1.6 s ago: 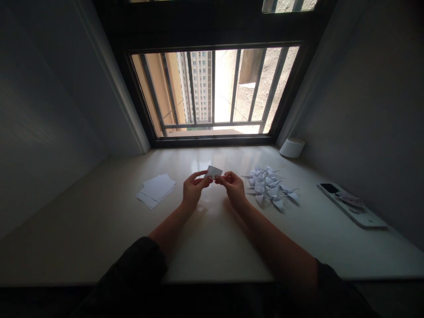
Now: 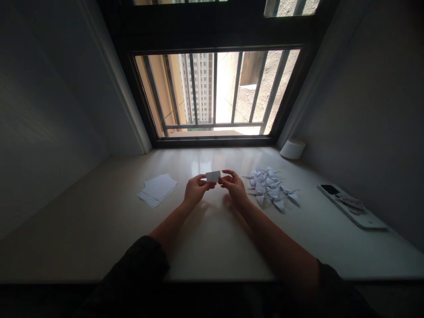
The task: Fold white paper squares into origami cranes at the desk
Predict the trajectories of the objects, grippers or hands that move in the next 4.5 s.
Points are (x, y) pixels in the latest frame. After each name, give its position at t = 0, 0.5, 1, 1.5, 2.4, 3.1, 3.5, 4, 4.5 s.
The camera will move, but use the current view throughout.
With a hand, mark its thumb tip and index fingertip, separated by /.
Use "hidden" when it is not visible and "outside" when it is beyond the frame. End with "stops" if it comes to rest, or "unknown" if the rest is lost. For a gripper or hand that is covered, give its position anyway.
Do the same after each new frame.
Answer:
left hand: (216, 183)/(213, 178) (218, 185)/(215, 180) (214, 182)/(213, 182) (210, 177)/(211, 177) (211, 178)/(211, 172) (210, 176)/(210, 174) stops
right hand: (220, 178)/(223, 172) (220, 177)/(225, 173) (219, 178)/(220, 172) (214, 183)/(215, 178) (218, 179)/(217, 175) (219, 177)/(220, 172) (218, 178)/(218, 175) stops

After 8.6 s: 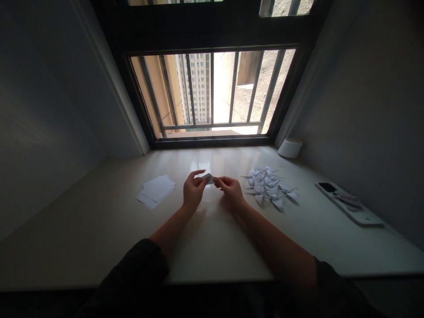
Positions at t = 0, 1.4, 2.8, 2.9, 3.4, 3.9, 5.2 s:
left hand: (210, 178)/(205, 171) (206, 175)/(207, 177) (203, 173)/(204, 171) (202, 173)/(204, 171) (211, 177)/(206, 167) (211, 179)/(209, 168) (217, 189)/(217, 184)
right hand: (215, 179)/(213, 181) (216, 177)/(214, 176) (210, 186)/(209, 180) (212, 185)/(208, 182) (213, 181)/(212, 181) (212, 183)/(213, 182) (216, 184)/(211, 179)

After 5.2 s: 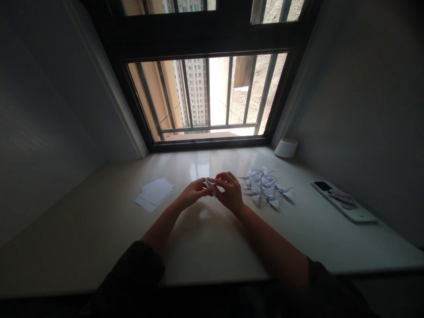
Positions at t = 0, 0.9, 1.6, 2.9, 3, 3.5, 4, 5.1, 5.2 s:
partly folded white origami paper: (210, 185) (202, 186) (202, 185) (201, 186) (202, 187) (202, 187) (203, 186) (207, 182) (207, 182)
left hand: (213, 190)/(214, 186) (205, 191)/(208, 187) (206, 189)/(207, 186) (205, 187)/(205, 179) (204, 186)/(206, 179) (202, 184)/(205, 179) (203, 184)/(205, 177) (208, 185)/(208, 171) (209, 185)/(209, 172)

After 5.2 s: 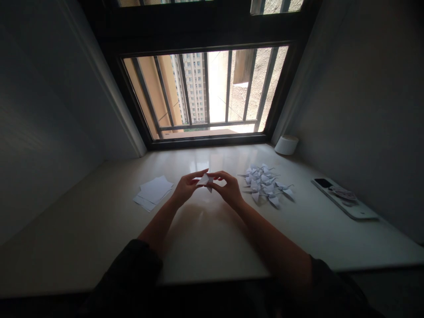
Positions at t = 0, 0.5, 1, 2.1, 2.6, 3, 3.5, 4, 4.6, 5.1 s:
left hand: (207, 183)/(207, 169) (211, 191)/(211, 171) (209, 184)/(210, 177) (209, 179)/(209, 176) (208, 179)/(210, 177) (208, 178)/(210, 176) (207, 179)/(210, 177) (206, 177)/(208, 176) stops
right hand: (208, 183)/(208, 175) (210, 181)/(210, 176) (209, 182)/(210, 178) (212, 177)/(213, 168) (211, 179)/(210, 171) (211, 180)/(208, 174) (210, 180)/(207, 174) (211, 180)/(210, 175) (212, 181)/(212, 178) (214, 177)/(213, 174)

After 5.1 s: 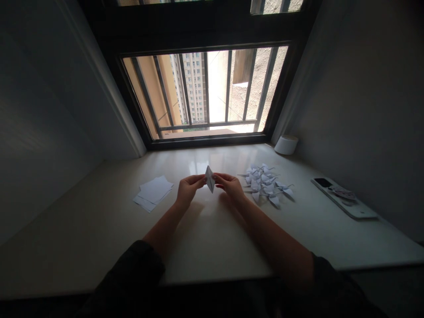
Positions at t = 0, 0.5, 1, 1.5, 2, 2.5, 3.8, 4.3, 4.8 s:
left hand: (207, 179)/(206, 175) (211, 182)/(210, 178) (210, 182)/(211, 185) (206, 179)/(206, 180) (207, 180)/(207, 180) (206, 177)/(208, 176) (199, 173)/(203, 176) (202, 175)/(206, 182) (199, 174)/(201, 175)
right hand: (215, 177)/(213, 174) (213, 178)/(213, 174) (213, 180)/(208, 176) (210, 179)/(209, 179) (208, 182)/(207, 185) (206, 185)/(206, 188) stops

